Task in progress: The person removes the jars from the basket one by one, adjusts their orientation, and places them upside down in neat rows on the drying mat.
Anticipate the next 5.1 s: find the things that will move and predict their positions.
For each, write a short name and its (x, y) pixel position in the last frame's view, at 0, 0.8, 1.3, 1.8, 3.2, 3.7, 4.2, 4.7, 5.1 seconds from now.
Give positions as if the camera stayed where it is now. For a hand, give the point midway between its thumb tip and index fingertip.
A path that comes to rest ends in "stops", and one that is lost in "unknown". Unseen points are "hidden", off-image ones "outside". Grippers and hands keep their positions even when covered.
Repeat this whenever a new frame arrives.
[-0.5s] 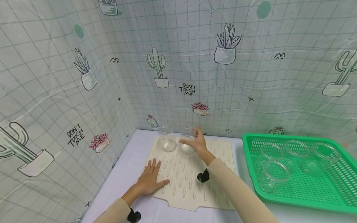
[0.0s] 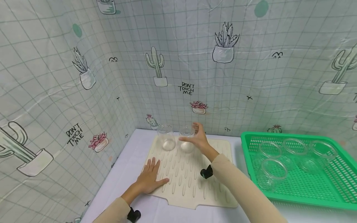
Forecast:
right hand: (188, 130) (194, 120) (208, 122) (237, 123) (285, 163) (279, 168) (274, 170) (270, 172) (269, 172)

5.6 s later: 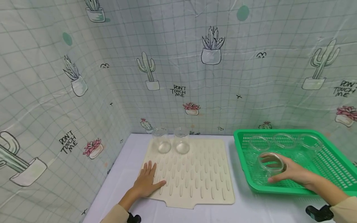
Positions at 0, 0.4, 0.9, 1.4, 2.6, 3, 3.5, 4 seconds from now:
clear plastic jar: (268, 169) (274, 165) (280, 160) (281, 157) (263, 149) (256, 152) (246, 151) (238, 148)
right hand: (265, 165) (271, 160) (275, 154) (273, 151) (254, 149) (247, 151) (237, 149) (230, 149)

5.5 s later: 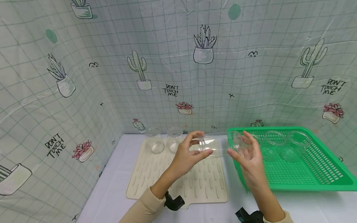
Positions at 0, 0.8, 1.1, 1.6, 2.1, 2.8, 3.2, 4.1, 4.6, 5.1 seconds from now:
clear plastic jar: (221, 146) (222, 146) (222, 147) (222, 147) (221, 146) (216, 143) (210, 141) (205, 137) (202, 136) (199, 137)
left hand: (209, 141) (209, 142) (209, 143) (207, 144) (185, 149) (161, 159) (156, 166) (153, 173) unknown
right hand: (237, 140) (233, 143) (233, 143) (233, 143) (233, 141) (227, 136) (221, 132) (211, 127) (203, 126) (199, 128)

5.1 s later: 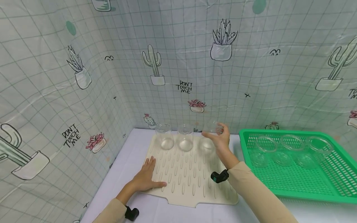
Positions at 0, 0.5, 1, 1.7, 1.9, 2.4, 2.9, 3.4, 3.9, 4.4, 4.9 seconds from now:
right hand: (211, 127) (210, 131) (208, 131) (207, 130) (209, 128) (220, 117) (245, 108) (271, 110) (301, 114) (319, 123) (324, 134)

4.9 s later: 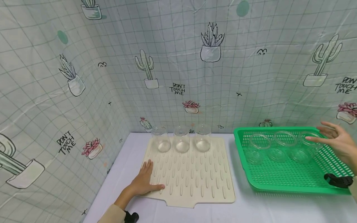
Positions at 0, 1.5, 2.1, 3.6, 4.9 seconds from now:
clear plastic jar: (306, 147) (305, 147) (305, 147) (324, 136) (290, 136)
right hand: (315, 129) (306, 142) (306, 142) (320, 127) (285, 129)

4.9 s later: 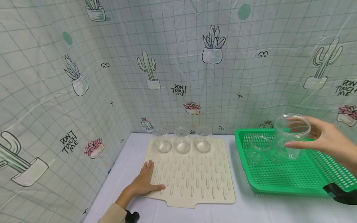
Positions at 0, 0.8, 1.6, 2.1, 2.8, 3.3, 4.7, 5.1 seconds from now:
clear plastic jar: (291, 136) (266, 140) (252, 142) (240, 145) (224, 143) (219, 140) (217, 139) (214, 138)
right hand: (286, 130) (259, 140) (243, 142) (231, 145) (215, 145) (213, 144) (227, 126) (231, 132)

